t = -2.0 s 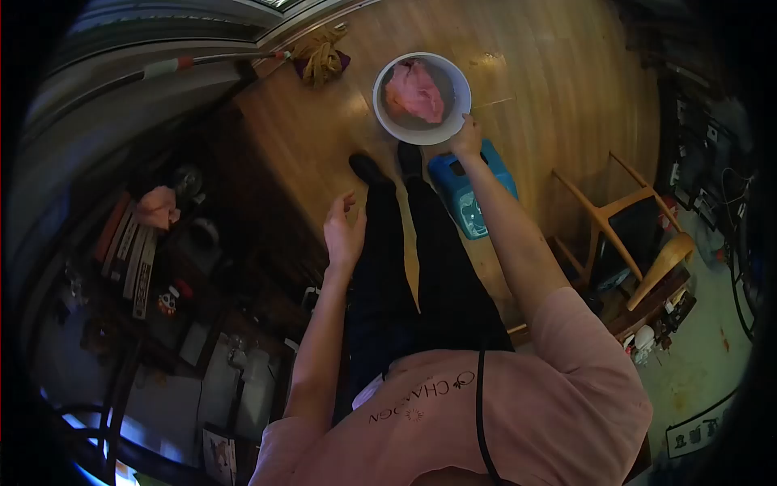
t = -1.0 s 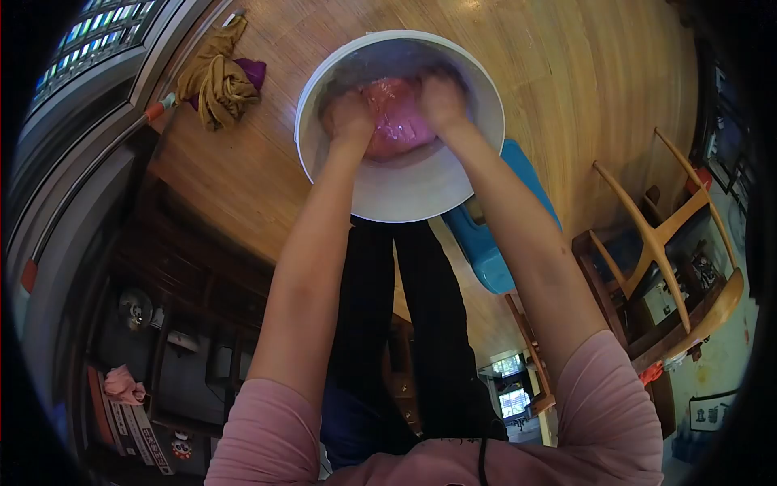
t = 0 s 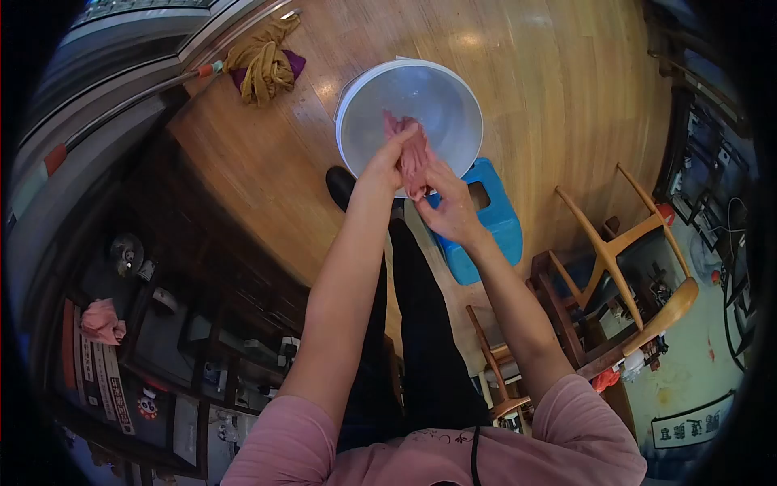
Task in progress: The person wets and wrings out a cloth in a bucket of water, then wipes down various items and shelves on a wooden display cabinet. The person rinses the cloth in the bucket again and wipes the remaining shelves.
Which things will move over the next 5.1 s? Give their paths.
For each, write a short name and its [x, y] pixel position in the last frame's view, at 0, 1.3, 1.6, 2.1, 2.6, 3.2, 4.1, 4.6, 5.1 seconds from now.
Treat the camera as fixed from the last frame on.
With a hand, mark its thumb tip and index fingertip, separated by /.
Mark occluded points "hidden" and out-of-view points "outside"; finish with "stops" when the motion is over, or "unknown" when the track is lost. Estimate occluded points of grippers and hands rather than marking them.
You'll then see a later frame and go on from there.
pink cleaning cloth: [412, 156] [424, 154] [417, 130] [441, 176] [437, 212] [432, 185] [352, 474] outside outside
left hand: [404, 117]/[417, 122] [424, 133]/[436, 147] [447, 159]/[441, 160] [469, 179]/[472, 207] [477, 227]/[463, 229] [437, 198]/[421, 194] outside outside outside
right hand: [419, 192]/[418, 186] [428, 119]/[405, 110] [398, 113]/[396, 108] [437, 120]/[410, 134] [413, 153]/[392, 166] [430, 155]/[434, 133] [317, 448]/[303, 416] outside outside

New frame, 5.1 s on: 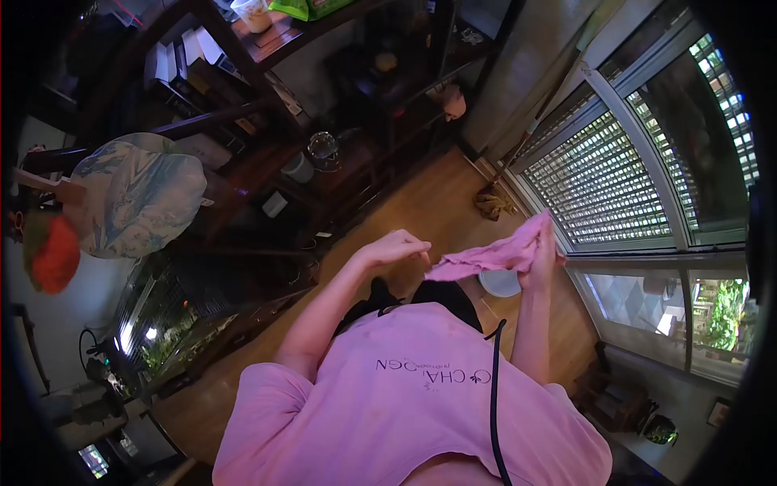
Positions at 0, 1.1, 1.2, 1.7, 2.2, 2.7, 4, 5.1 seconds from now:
pink cleaning cloth: [495, 254] [448, 194] [451, 199] [422, 120] [410, 140] [417, 128] [402, 108] [399, 102]
left hand: [426, 250]/[430, 257] [453, 197]/[440, 169] [428, 201]/[425, 197] [380, 159]/[380, 156] [369, 159]/[366, 154] [389, 97]/[377, 85] [384, 90]/[380, 83] [369, 66]/[370, 51]
right hand: [548, 223]/[537, 212] [464, 198]/[452, 195] [474, 197]/[463, 196] [416, 125]/[423, 113] [413, 143]/[406, 132] [418, 129]/[414, 119] [387, 99]/[388, 89] [384, 94]/[382, 89]

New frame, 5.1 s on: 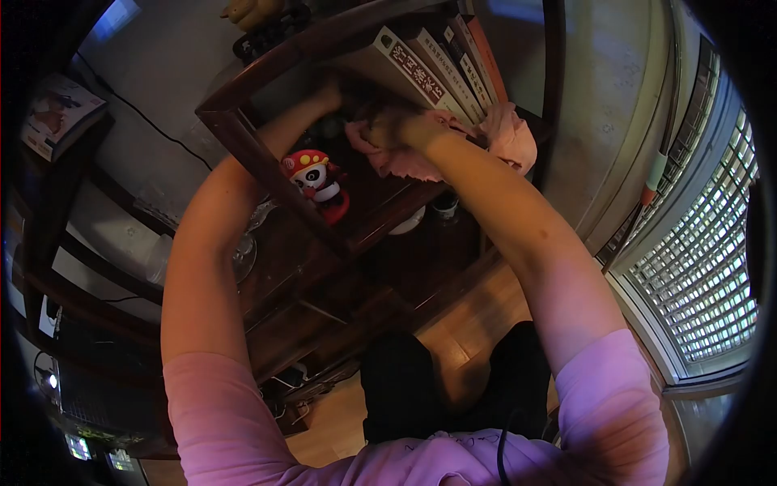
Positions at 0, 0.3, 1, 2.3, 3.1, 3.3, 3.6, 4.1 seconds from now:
pink cleaning cloth: [401, 152] [414, 167] [416, 173] [425, 171] [390, 161] [412, 165] [423, 165] [423, 171]
left hand: [349, 98]/[349, 74] [356, 103]/[358, 80] [327, 135]/[341, 118] [306, 140]/[315, 118] [291, 147]/[301, 135] [292, 141]/[301, 129] [302, 141]/[309, 126] [300, 143]/[308, 125]
right hand: [364, 134]/[368, 131] [381, 176]/[372, 163] [369, 165]/[361, 149] [377, 168]/[371, 161] [340, 167]/[325, 158] [353, 169]/[346, 164] [381, 149]/[387, 135] [396, 147]/[405, 133]

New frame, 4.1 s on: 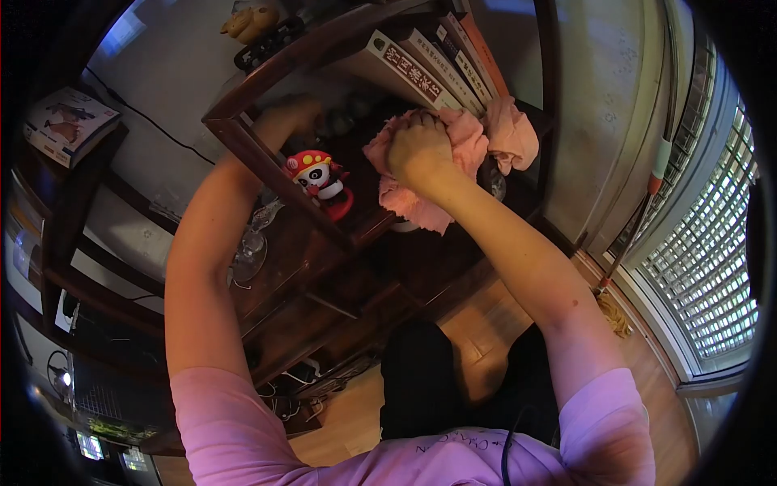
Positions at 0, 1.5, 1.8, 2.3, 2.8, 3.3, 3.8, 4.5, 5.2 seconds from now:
pink cleaning cloth: [425, 168] [415, 220] [428, 220] [407, 265] [363, 360] [298, 288] [318, 309] [308, 279] [316, 288]
red panda figurine: [319, 182] [349, 134] [381, 127] stops
small white pick: hidden hidden hidden hidden [240, 288] [240, 288] [240, 288] [340, 196] [370, 182]
left hand: [307, 145]/[314, 128] [354, 124]/[358, 110] [391, 113]/[394, 100] [275, 125]/[284, 117] [398, 376]/[355, 354] [288, 266]/[286, 238] [313, 286]/[301, 272] [323, 280]/[306, 262] [323, 281]/[305, 263]
right hand: [397, 145]/[406, 131] [384, 235]/[385, 201] [383, 229]/[382, 208] [394, 259]/[384, 250] [360, 367]/[352, 351] [297, 247]/[287, 234] [234, 287]/[239, 272] [363, 223]/[360, 212] [231, 265]/[191, 222]

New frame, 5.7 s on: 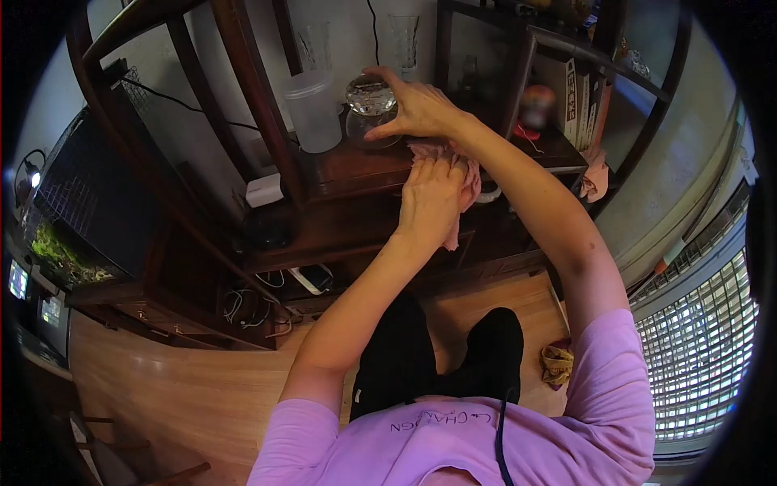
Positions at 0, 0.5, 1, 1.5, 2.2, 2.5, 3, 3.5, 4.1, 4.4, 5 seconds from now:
pink cleaning cloth: [452, 185] [449, 186] [454, 195] [452, 181] [400, 177] [394, 180] [388, 185] [364, 176] [363, 188] [363, 189] [356, 172]
round glass pot with handle: [371, 111] [373, 110] [381, 108] [389, 90] [406, 89] [406, 105] stops
translucent plastic container: [313, 112] [313, 112] [313, 112] [313, 112] [313, 112] [313, 112] [313, 112] [313, 112] [240, 146] [294, 232] [318, 232]
left hand: [462, 185]/[460, 163] [464, 182]/[461, 164] [464, 169]/[458, 144] [469, 139]/[461, 120] [392, 150]/[377, 159] [387, 153]/[373, 166] [381, 161]/[367, 157] [257, 124]/[253, 127] [264, 139]/[223, 123] [305, 234]/[258, 207] [254, 228]/[229, 213]
right hand: [372, 141]/[372, 75] [371, 133]/[373, 70] [379, 132]/[390, 70] [382, 110]/[397, 53] [399, 112]/[420, 54] [401, 127]/[419, 69] [406, 119]/[429, 62] [357, 149]/[351, 134] [343, 176]/[337, 149] [344, 175]/[341, 152] [334, 152]/[332, 135]

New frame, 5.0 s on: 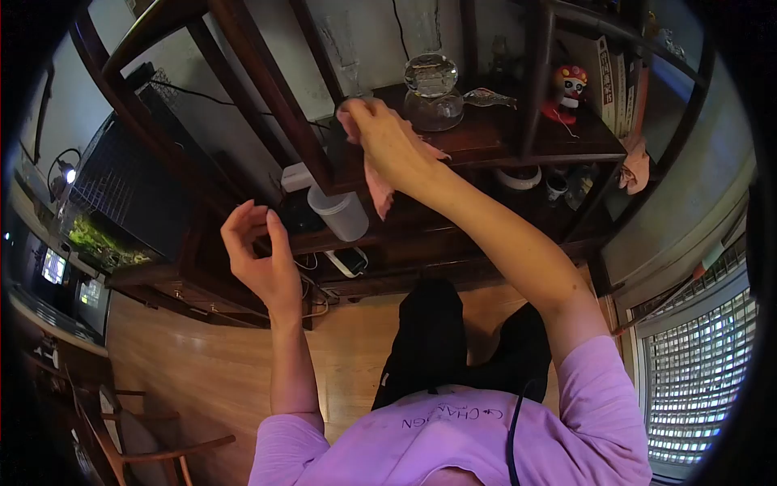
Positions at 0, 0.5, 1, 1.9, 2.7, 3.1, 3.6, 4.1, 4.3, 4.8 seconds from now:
pink cleaning cloth: [380, 158] [391, 165] [389, 163] [387, 164] [390, 164] [397, 27] [425, 84] [400, 93] [393, 94] [375, 104]
tall clear glass vase: [425, 27] [425, 27] [429, 26] [392, 42] [383, 46] [381, 60] hidden hidden hidden hidden
left hand: [276, 215]/[251, 200] [419, 6]/outside [427, 15]/[416, 10] [380, 20]/[374, 18] [380, 25]/[369, 20] [374, 16]/[364, 12] [376, 13]/[367, 4] [402, 31]/[386, 18] [413, 39]/[397, 24] [419, 44]/[403, 29]
right hand: [357, 139]/[354, 122] [366, 159]/[361, 143] [370, 160]/[362, 147] [371, 159]/[361, 143] [383, 164]/[365, 151] [386, 4]/outside [437, 77]/[442, 83] [407, 80]/[413, 88] [402, 78]/[414, 76] [387, 104]/[386, 97]

